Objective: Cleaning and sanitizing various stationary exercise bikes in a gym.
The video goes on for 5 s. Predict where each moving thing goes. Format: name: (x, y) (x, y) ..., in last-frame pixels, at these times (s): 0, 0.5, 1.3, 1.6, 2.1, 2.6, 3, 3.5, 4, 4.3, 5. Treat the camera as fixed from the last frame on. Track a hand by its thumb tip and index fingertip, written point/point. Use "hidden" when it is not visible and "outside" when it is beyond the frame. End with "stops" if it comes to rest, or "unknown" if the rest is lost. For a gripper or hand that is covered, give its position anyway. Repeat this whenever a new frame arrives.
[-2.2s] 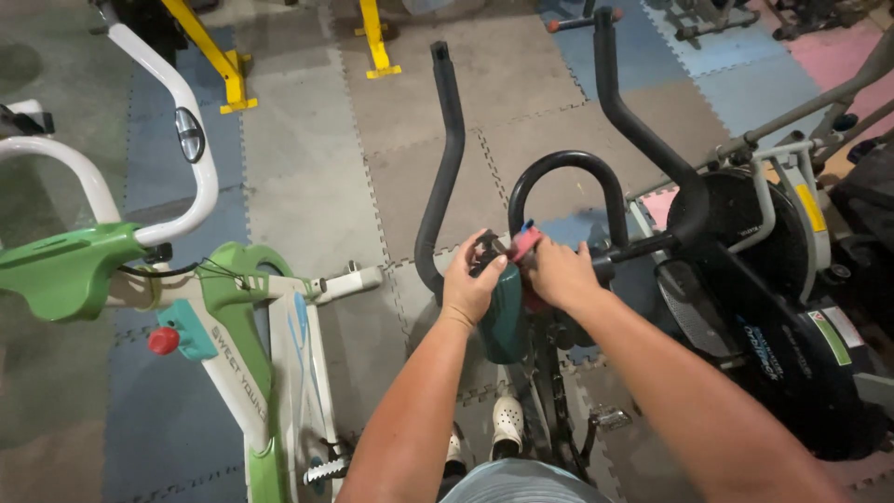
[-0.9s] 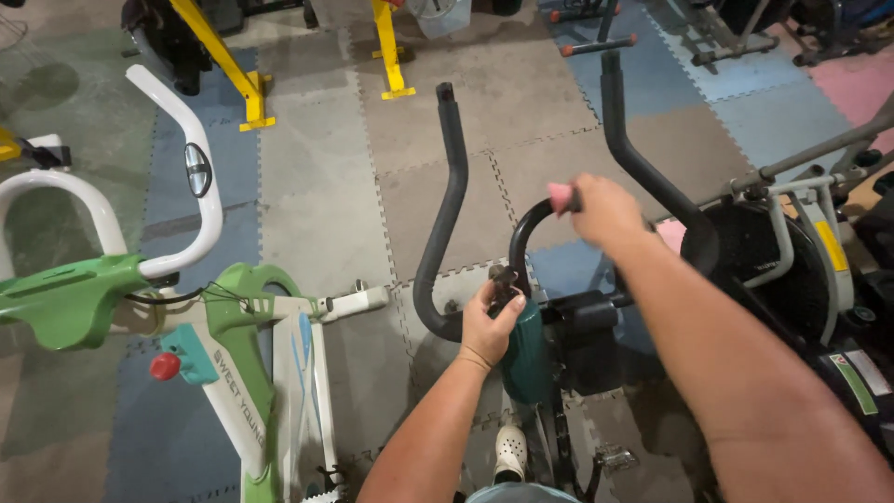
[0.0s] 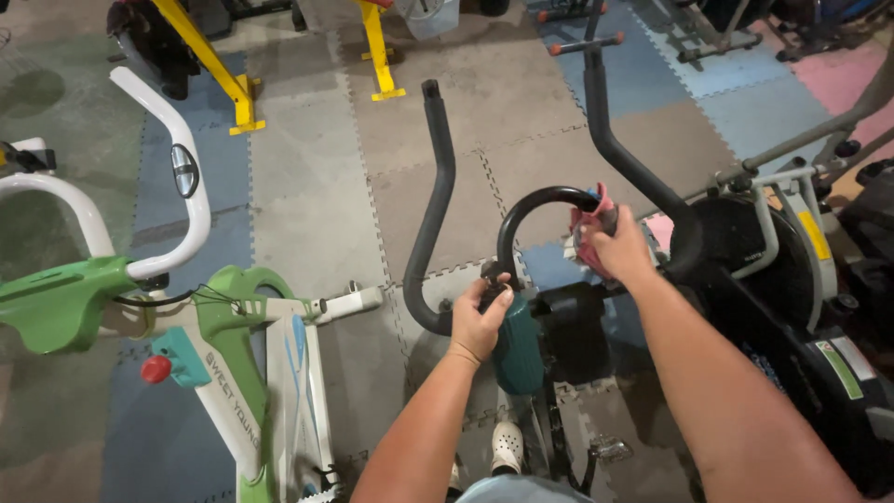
teal pump bottle: (514, 340) (517, 326) (565, 269) (566, 273) (566, 258) (533, 263) (456, 316) (399, 326) (402, 335) (399, 334) (391, 347)
pink, grey and blue cleaning cloth: (594, 226) (626, 263) (587, 236) (545, 191) (591, 214) (606, 257) (630, 246) (485, 285) (482, 296) (476, 307) (435, 267)
left hand: (511, 294)/(508, 280) (524, 276)/(510, 264) (575, 231)/(556, 230) (588, 239)/(554, 228) (604, 265)/(556, 213) (559, 254)/(509, 221) (475, 301)/(445, 250) (434, 331)/(439, 286) (426, 334)/(433, 285) (417, 334)/(422, 285) (416, 341)/(397, 302)
right hand: (581, 230)/(601, 214) (612, 272)/(622, 255) (580, 252)/(612, 217) (552, 216)/(560, 175) (577, 227)/(598, 217) (622, 290)/(625, 241) (629, 261)/(630, 228) (470, 334)/(469, 288) (487, 329)/(479, 292) (497, 330)/(479, 291) (418, 266)/(431, 268)

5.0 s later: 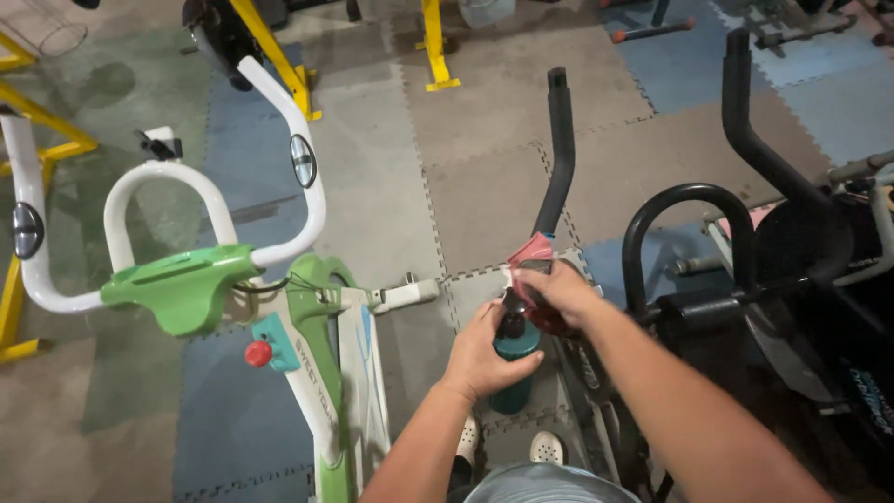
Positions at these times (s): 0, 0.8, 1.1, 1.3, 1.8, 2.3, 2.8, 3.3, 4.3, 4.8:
teal pump bottle: (513, 363) (527, 362) (531, 355) (533, 355) (495, 338) (480, 282) (506, 261) (534, 220) (537, 177) (536, 167)
pink, grey and blue cleaning cloth: (535, 274) (579, 322) (581, 265) (543, 255) (560, 163) (533, 252) (562, 253) (580, 235) (580, 100) (572, 102)
left hand: (542, 358)/(515, 314) (559, 357)/(526, 314) (567, 338)/(530, 293) (564, 334)/(536, 299) (519, 327)/(511, 282) (507, 256)/(483, 214) (508, 233)/(481, 194) (543, 185)/(487, 135) (577, 139)/(555, 94) (575, 129)/(554, 87)
right hand: (517, 272)/(528, 273) (602, 343)/(582, 313) (576, 250)/(582, 238) (521, 255)/(533, 252) (549, 160)/(560, 161) (520, 252)/(521, 251) (567, 239)/(557, 239) (575, 224)/(550, 220) (604, 41)/(547, 76) (593, 61)/(536, 88)

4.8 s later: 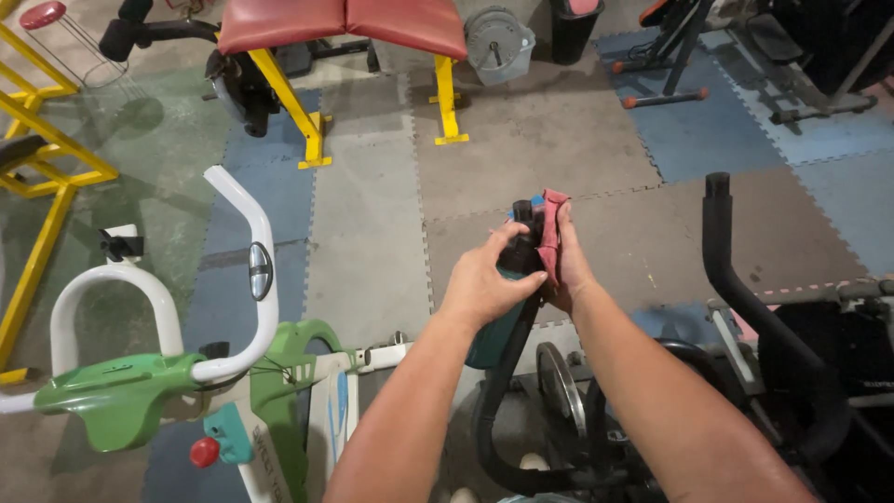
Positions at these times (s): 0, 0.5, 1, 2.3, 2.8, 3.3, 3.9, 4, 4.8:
teal pump bottle: (500, 314) (494, 324) (495, 326) (489, 324) (502, 332) (518, 331) (506, 344) (506, 347) (506, 352)
pink, grey and blue cleaning cloth: (550, 235) (539, 228) (543, 214) (551, 200) (561, 270) (599, 279) (576, 246) (577, 242) (578, 211)
left hand: (544, 280)/(526, 230) (534, 293)/(510, 239) (540, 294)/(510, 239) (535, 296)/(512, 244) (549, 308)/(531, 252) (569, 309)/(559, 255) (553, 319)/(539, 266) stops
right hand: (572, 201)/(515, 213) (539, 215)/(533, 238) (533, 205)/(533, 222) (528, 208)/(547, 206) (545, 277)/(543, 292) (632, 250)/(580, 253) (557, 255)/(573, 252) (567, 249)/(582, 247) (562, 235)/(586, 217)

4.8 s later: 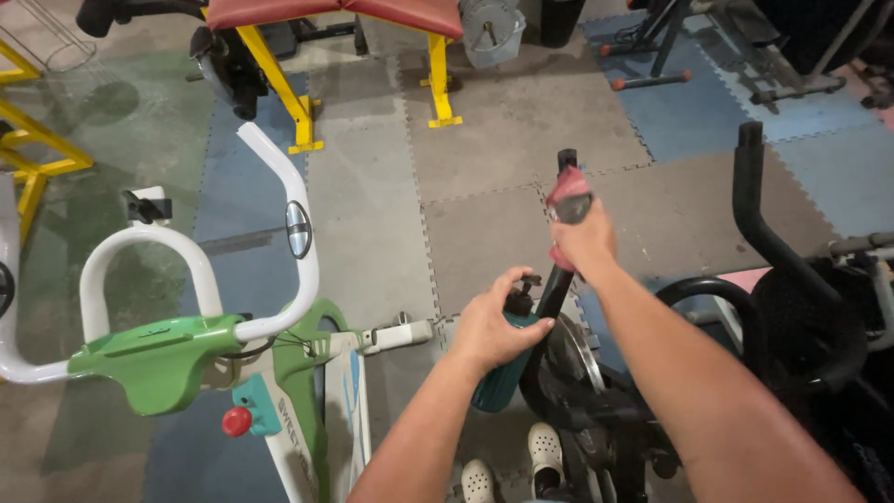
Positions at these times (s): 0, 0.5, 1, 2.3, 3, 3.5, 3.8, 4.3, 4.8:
teal pump bottle: (506, 355) (503, 355) (501, 354) (492, 383) (492, 383) (487, 398) (494, 407) (498, 450) (550, 474)
pink, grey and blue cleaning cloth: (568, 207) (565, 218) (582, 318) (568, 231) (565, 286) (566, 249) (551, 295) (541, 341) (606, 383)
left hand: (553, 327)/(532, 270) (547, 326)/(529, 271) (547, 325)/(524, 273) (537, 352)/(514, 299) (539, 356)/(520, 299) (535, 372)/(519, 313) (542, 381)/(523, 322) (545, 428)/(528, 363) (595, 441)/(571, 376)
right hand: (554, 231)/(577, 212) (543, 237)/(555, 229) (559, 308)/(577, 306) (549, 247)/(598, 218) (552, 279)/(554, 294) (546, 271)/(595, 244) (526, 322)/(571, 290) (547, 380)/(547, 339) (643, 406)/(619, 376)

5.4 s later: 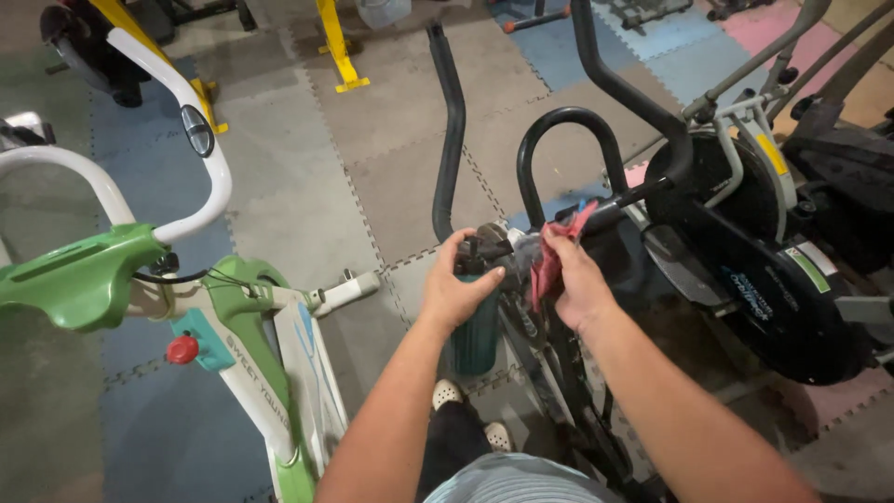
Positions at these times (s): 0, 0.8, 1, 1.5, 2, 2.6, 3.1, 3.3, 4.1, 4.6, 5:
teal pump bottle: (474, 316) (400, 187) (383, 168) (380, 130) (383, 131) (377, 67) (385, 22) (396, 16) (476, 4) (493, 23) (508, 48)
pink, grey and blue cleaning cloth: (550, 257) (465, 156) (457, 120) (453, 76) (468, 175) (454, 100) (446, 128) (458, 164) (524, 71) (520, 34) (560, 136)
left hand: (506, 273)/(474, 231) (435, 154)/(419, 115) (417, 139)/(411, 104) (410, 102)/(403, 68) (413, 107)/(413, 70) (407, 54)/(428, 17) (406, 16)/outside (417, 7)/outside (500, 6)/outside (506, 28)/(551, 24) (519, 52)/(565, 53)
right hand: (552, 231)/(552, 234) (437, 173)/(465, 163) (437, 142)/(471, 124) (438, 94)/(464, 81) (458, 174)/(462, 173) (437, 119)/(448, 93) (427, 133)/(437, 130) (441, 169)/(449, 169) (551, 58)/(538, 63) (553, 21)/(533, 32) (556, 103)/(575, 162)

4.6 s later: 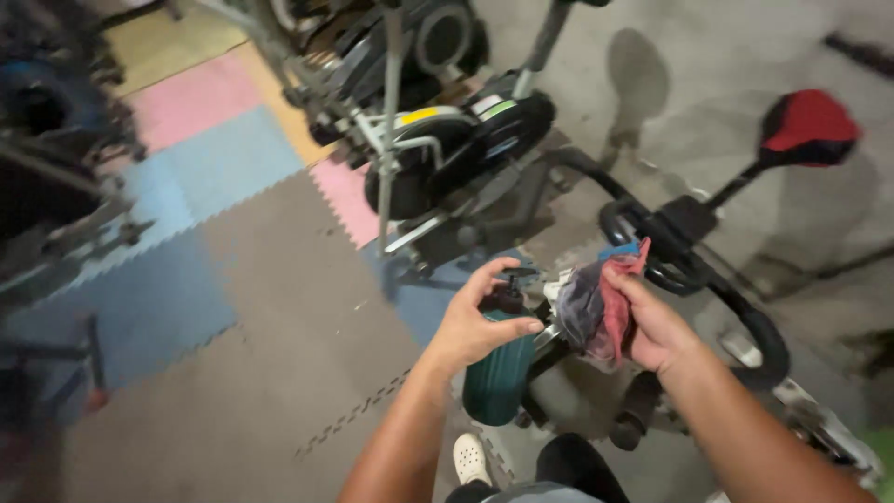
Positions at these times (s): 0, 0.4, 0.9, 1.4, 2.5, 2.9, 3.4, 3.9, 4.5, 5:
teal pump bottle: (500, 356) (565, 328) (593, 346) (587, 343) (573, 297) (576, 292) (578, 288) (531, 241) (563, 112) (593, 105)
pink, grey and blue cleaning cloth: (601, 303) (692, 258) (605, 245) (649, 293) (685, 292) (728, 297) (692, 308) (694, 285) (606, 210) (636, 173)
left hand: (542, 331)/(518, 265) (620, 305)/(605, 243) (649, 320)/(634, 257) (647, 322)/(641, 262) (631, 294)/(649, 250) (627, 292)/(647, 248) (635, 280)/(649, 236) (594, 230)/(613, 155) (602, 102)/(602, 44) (632, 108)/(643, 49)
right hand: (596, 252)/(594, 283) (646, 261)/(710, 243) (611, 282)/(636, 246) (644, 312)/(659, 272) (677, 283)/(709, 297) (700, 283)/(700, 292) (684, 292)/(679, 304) (697, 285)/(680, 304) (607, 203)/(638, 228) (651, 158)/(667, 165)

